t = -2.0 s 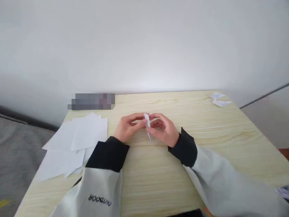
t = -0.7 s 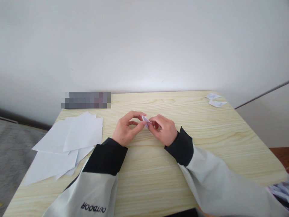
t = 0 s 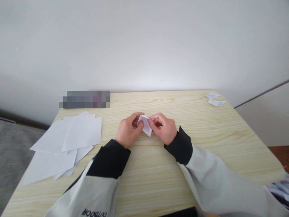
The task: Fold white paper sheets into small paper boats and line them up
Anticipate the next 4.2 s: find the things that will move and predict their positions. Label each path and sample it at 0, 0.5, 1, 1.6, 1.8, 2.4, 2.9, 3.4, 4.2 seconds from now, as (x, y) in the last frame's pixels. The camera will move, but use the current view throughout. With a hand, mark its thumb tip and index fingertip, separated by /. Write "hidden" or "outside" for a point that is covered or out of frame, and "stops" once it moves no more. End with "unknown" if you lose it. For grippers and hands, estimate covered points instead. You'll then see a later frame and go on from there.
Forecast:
right hand: (149, 121)/(150, 121) (151, 123)/(151, 118) (150, 124)/(148, 119) (153, 123)/(147, 121) (154, 123)/(146, 123) (152, 123)/(148, 119) (156, 121)/(149, 120) (155, 124)/(150, 122) (154, 124)/(149, 120)

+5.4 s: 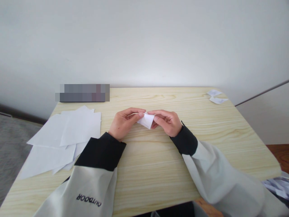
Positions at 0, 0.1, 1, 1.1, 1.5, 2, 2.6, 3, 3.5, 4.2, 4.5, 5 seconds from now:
left hand: (145, 114)/(145, 113) (144, 114)/(145, 112) (147, 117)/(146, 115) (146, 117)/(146, 115) (146, 120)/(147, 118) (147, 117)/(147, 116) stops
right hand: (154, 118)/(147, 115) (154, 118)/(147, 114) (152, 117)/(150, 115) (153, 116)/(149, 114) (153, 116)/(149, 114) (154, 118)/(148, 115) (154, 119)/(147, 117) (153, 119)/(151, 118) (154, 116)/(150, 113) (152, 118)/(152, 120) stops

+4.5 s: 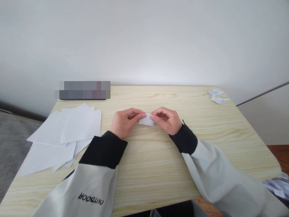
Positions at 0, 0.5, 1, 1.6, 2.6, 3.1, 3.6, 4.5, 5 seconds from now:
left hand: (147, 115)/(145, 114) (147, 115)/(145, 114) (148, 115)/(143, 107) (149, 117)/(147, 113) (152, 124)/(148, 120) (154, 125)/(149, 123) (154, 125)/(149, 126) (150, 116)/(151, 121) (146, 110)/(146, 115)

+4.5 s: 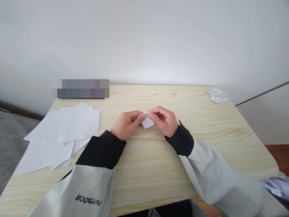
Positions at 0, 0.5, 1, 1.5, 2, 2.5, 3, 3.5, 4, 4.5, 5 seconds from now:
left hand: (149, 115)/(149, 121) (145, 110)/(145, 115) (147, 121)/(145, 110) (145, 122)/(145, 118) (144, 122)/(145, 119) (145, 123)/(146, 119) (144, 121)/(145, 120) (143, 119)/(143, 121) (144, 120)/(143, 120) (141, 117)/(142, 118) (142, 118)/(139, 120)
right hand: (149, 115)/(148, 117) (147, 117)/(149, 118) (149, 117)/(150, 118) (154, 119)/(149, 118) (152, 123)/(148, 119) (151, 123)/(149, 122) (151, 120)/(148, 121) (151, 120)/(148, 119) (150, 119)/(149, 121) (149, 118)/(148, 116) (147, 118)/(149, 120)

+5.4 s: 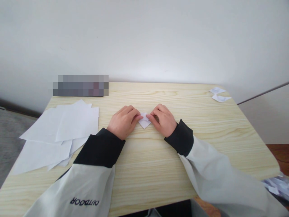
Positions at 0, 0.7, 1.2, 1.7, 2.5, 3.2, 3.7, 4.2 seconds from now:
small folded white paper: (144, 121) (144, 120) (143, 121) (143, 119) (141, 116) stops
left hand: (141, 116)/(139, 118) (140, 115)/(138, 118) (140, 116)/(141, 117) (139, 116)/(139, 116) (141, 116)/(141, 109) (137, 114)/(139, 114) stops
right hand: (146, 115)/(150, 120) (147, 118)/(148, 119) (144, 115)/(150, 120) (145, 114)/(150, 118) (145, 114)/(148, 115) (144, 121)/(145, 119) (146, 119)/(146, 113) (150, 117)/(149, 117)

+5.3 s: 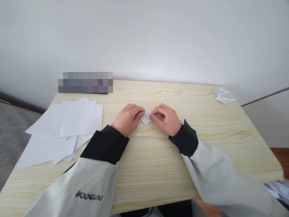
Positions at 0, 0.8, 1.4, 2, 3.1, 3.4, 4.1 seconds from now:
small folded white paper: (146, 118) (146, 117) (147, 117) (148, 117) (147, 115) (147, 112) (147, 114)
left hand: (144, 112)/(144, 113) (142, 113)/(147, 113) (141, 114)/(147, 111) (143, 115)/(149, 112) (147, 113)/(143, 112) (141, 104)/(143, 108) (146, 115)/(144, 109)

